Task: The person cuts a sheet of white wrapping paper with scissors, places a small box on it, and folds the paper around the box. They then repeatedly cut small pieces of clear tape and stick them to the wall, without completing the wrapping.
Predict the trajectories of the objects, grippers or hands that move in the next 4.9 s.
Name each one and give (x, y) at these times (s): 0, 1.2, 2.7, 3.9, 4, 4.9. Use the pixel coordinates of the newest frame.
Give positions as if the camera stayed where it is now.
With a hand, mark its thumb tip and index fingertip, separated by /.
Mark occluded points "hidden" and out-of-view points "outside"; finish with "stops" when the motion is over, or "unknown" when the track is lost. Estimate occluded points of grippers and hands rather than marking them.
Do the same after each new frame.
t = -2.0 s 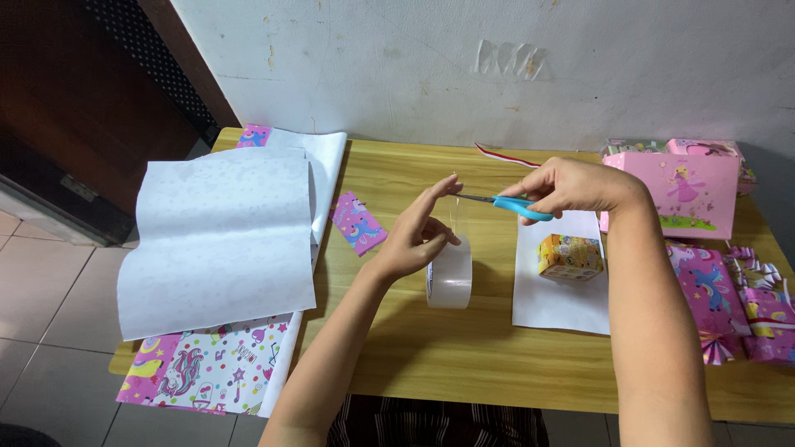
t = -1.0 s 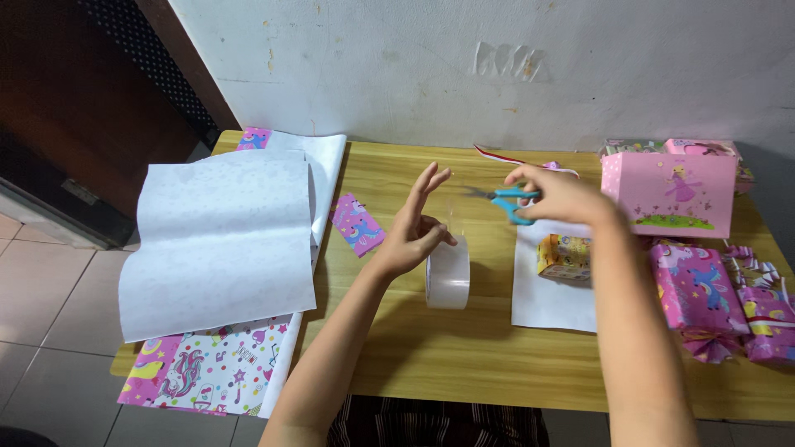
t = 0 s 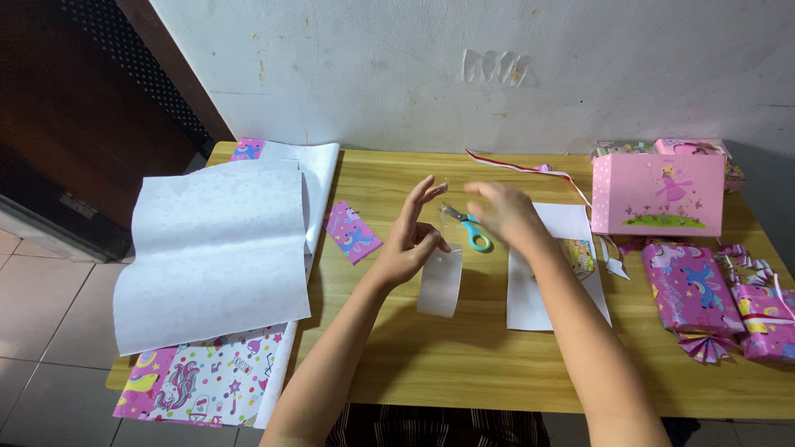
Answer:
roll of clear tape: (440, 282) (441, 260) (441, 252) stops
small piece of clear tape: (445, 191) (497, 166) (531, 68) stops
left hand: (433, 235)/(428, 176) (424, 220)/(410, 165) (432, 211)/(418, 166) (432, 216)/(415, 168) (432, 214)/(412, 167) (420, 190)/(424, 196)
right hand: (472, 207)/(470, 187) (506, 160)/(508, 162) (534, 64)/(532, 85) (444, 189)/(442, 193) stops

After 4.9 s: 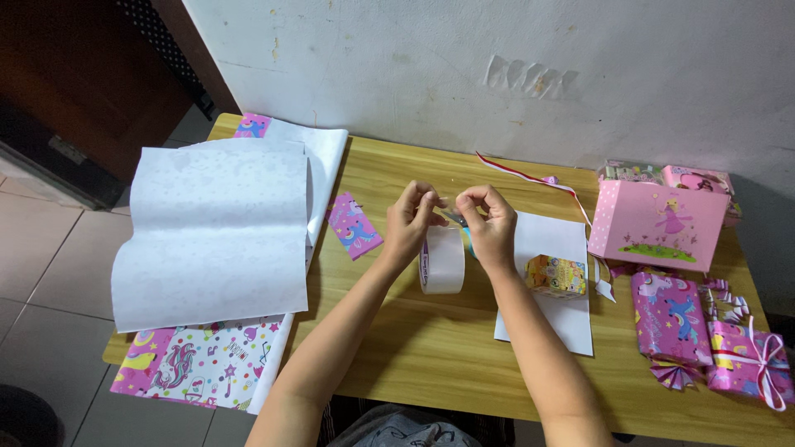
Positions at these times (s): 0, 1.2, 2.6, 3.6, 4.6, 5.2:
blue-handled scissors: (462, 223) (462, 223) (499, 203) (500, 206) (496, 206) (488, 204)
left hand: (432, 192)/(435, 198) (446, 228)/(454, 209) (440, 233)/(450, 181) stops
right hand: (460, 196)/(461, 202) (484, 186)/(483, 190) (514, 221)/(509, 207) (516, 230)/(493, 209) (511, 231)/(493, 208) (502, 228)/(479, 206)

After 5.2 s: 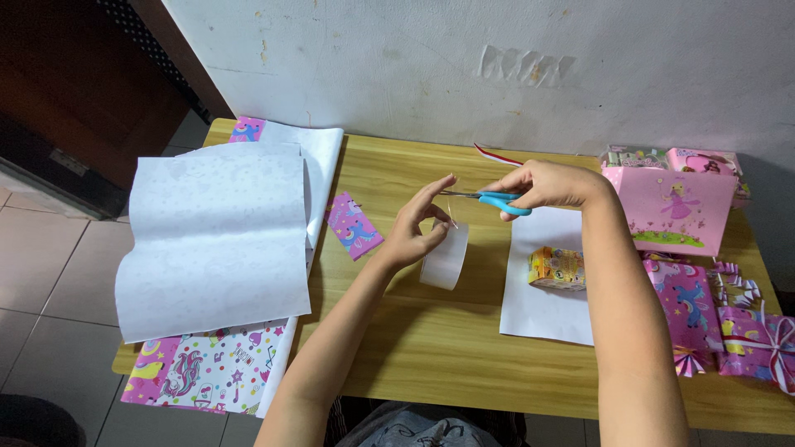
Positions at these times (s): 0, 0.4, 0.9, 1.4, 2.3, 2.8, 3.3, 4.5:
blue-handled scissors: (488, 197) (491, 199) (500, 197) (478, 209) (481, 216) stops
small piece of clear tape: hidden hidden (450, 177) (449, 177) (450, 173) (459, 177) (520, 147) (574, 75)
left hand: (442, 227)/(450, 176) (444, 227)/(451, 175) (443, 226)/(437, 165) (443, 224)/(436, 165) (444, 225)/(439, 168) stops
right hand: (503, 221)/(480, 199) (505, 221)/(485, 203) (512, 213)/(508, 194) (492, 224)/(493, 207) (458, 174)/(432, 160) (465, 181)/(457, 166) (529, 138)/(531, 139) (584, 62)/(579, 84)

